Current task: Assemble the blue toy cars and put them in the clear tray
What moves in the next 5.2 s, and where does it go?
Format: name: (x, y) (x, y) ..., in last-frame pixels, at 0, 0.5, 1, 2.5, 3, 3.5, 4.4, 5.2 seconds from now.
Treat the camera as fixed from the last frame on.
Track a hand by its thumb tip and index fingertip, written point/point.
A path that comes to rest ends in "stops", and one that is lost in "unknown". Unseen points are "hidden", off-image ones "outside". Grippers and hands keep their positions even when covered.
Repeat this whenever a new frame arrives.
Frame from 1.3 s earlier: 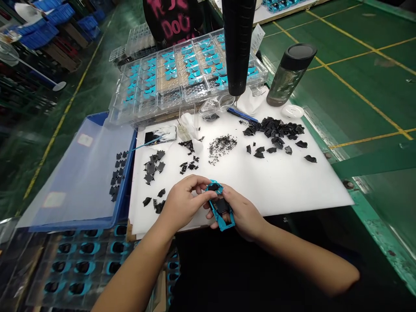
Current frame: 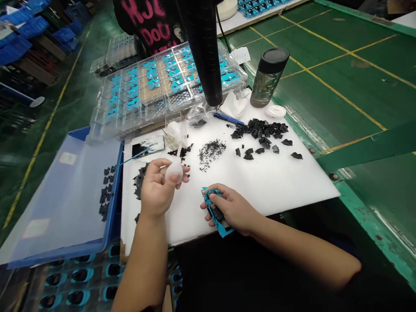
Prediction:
white glue squeeze bottle: (174, 171) (179, 190) (185, 191) (175, 196) (177, 195) (156, 199) (106, 141) (166, 175)
left hand: (176, 171)/(170, 163) (186, 197)/(183, 185) (193, 199)/(190, 189) (185, 204)/(181, 192) (187, 201)/(184, 191) (163, 201)/(161, 191) (132, 126)/(132, 128) (185, 165)/(183, 165)

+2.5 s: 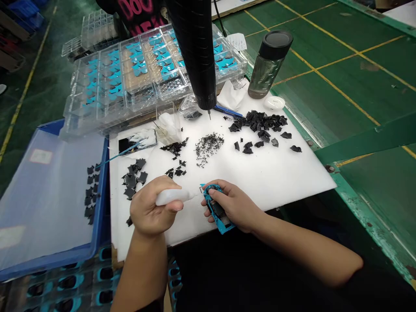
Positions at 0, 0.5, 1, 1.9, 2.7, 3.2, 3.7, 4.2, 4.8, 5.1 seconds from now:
white glue squeeze bottle: (172, 197) (175, 195) (150, 203) (82, 133) (163, 174) (169, 175) (168, 174) (133, 171) (120, 112) (160, 141)
thin metal pin: hidden hidden hidden hidden (200, 179) (196, 181) (194, 180) (178, 168) hidden hidden
left hand: (185, 204)/(179, 191) (187, 202)/(182, 190) (159, 204)/(156, 192) (116, 116)/(116, 118) (182, 162)/(181, 161) (188, 165)/(186, 163) (188, 165)/(187, 164) (158, 154)/(156, 154) (137, 108)/(134, 108) (167, 137)/(168, 136)

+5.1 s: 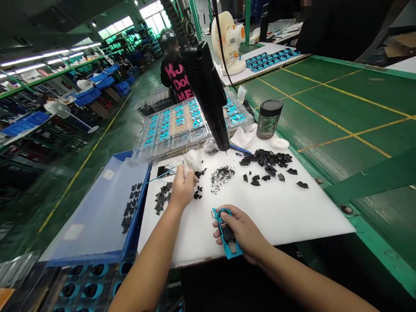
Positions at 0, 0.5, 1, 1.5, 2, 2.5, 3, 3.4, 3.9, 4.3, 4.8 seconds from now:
blue toy car body: (227, 233) (238, 226) (239, 222) (241, 217) (238, 221) (241, 222) (241, 222) (229, 226) (226, 226) stops
white glue squeeze bottle: (187, 171) (202, 179) stops
thin blue brush: (160, 175) (160, 175) (160, 175) (160, 175) (160, 175) (161, 174) (154, 174) (145, 209) (181, 220) (185, 219) (176, 224)
left hand: (191, 167)/(192, 167) (207, 178)/(205, 174) (159, 195)/(158, 193) (207, 225)/(207, 218) (208, 216)/(207, 204) (145, 174)/(148, 178) (135, 175)/(137, 175) (107, 210)/(115, 214) (163, 218)/(165, 218) (170, 214)/(169, 216) (161, 220)/(160, 224)
right hand: (219, 210)/(217, 212) (231, 203)/(228, 202) (231, 199)/(229, 198) (237, 196)/(234, 195) (234, 199)/(231, 200) (237, 199)/(231, 197) (229, 208)/(233, 199) (227, 203)/(213, 209) (225, 203)/(210, 208) stops

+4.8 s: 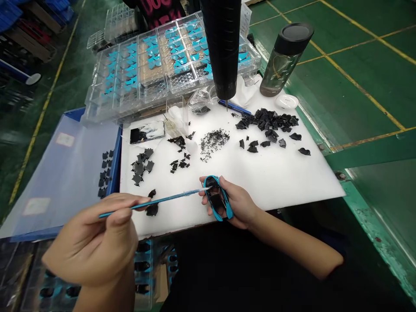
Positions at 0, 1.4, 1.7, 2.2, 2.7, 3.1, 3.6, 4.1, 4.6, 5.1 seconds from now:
blue toy car body: (218, 198) (219, 199) (219, 198) (218, 198) (216, 198) (217, 198) (216, 198) (219, 198) (232, 191) (238, 194)
thin blue brush: (156, 202) hidden (123, 129) (113, 168) (159, 203) (167, 201) (170, 203) (93, 155) (117, 149) (136, 145)
right hand: (217, 175)/(201, 181) (217, 175)/(203, 180) (218, 175)/(203, 180) (217, 175)/(202, 180) (216, 176)/(201, 179) (215, 177)/(201, 180) (215, 177)/(201, 180) (219, 174)/(203, 181) (238, 168)/(220, 167) (241, 170)/(222, 172)

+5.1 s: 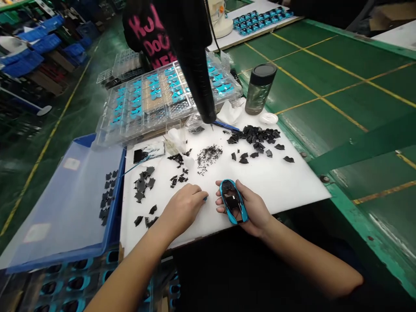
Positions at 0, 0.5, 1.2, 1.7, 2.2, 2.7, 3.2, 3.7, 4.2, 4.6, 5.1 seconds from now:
blue toy car body: (233, 202) (219, 212) stops
left hand: (204, 197)/(208, 196) (205, 193)/(202, 196) (211, 193)/(208, 197) stops
right hand: (234, 180)/(217, 183) (217, 188)/(203, 202) (217, 188)/(204, 204) (216, 187)/(203, 202) (216, 189)/(204, 204) (216, 190)/(203, 206) (216, 190)/(203, 207) (216, 190)/(207, 202) stops

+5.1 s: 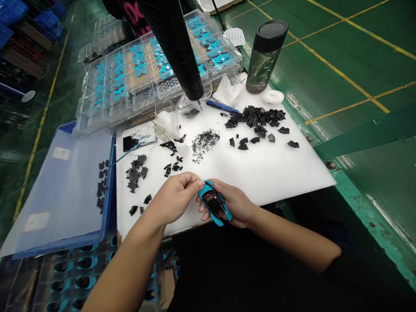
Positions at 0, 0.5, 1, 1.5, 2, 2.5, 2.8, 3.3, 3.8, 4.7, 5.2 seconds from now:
blue toy car body: (214, 203) (215, 202) (215, 203) (216, 203) (216, 203) (216, 199) (217, 200) (215, 201) (215, 200) (213, 202) (216, 215)
small blue hood panel: (206, 185) (207, 185) (207, 185) (208, 185) (209, 185) (207, 182) (208, 182) (207, 184) (207, 183) (205, 184) (200, 201)
tiny black plastic clip: hidden hidden hidden hidden hidden hidden (181, 165) (182, 178) hidden hidden hidden
left hand: (206, 182)/(201, 194) (207, 182)/(202, 194) (206, 181)/(202, 192) (206, 180)/(202, 187) (204, 180)/(198, 179) (163, 181)/(164, 181) (180, 169)/(183, 168) (180, 176)/(183, 176) (180, 188)/(181, 187) (197, 201)/(209, 193) (198, 210)/(200, 181)
right hand: (211, 179)/(201, 191) (210, 179)/(201, 191) (210, 178)/(203, 191) (211, 179)/(203, 190) (211, 179)/(200, 188) (213, 176)/(200, 183) (215, 176)/(201, 183) (214, 177)/(200, 182) (212, 177)/(201, 186) (209, 178)/(198, 184) (207, 187)/(197, 198)

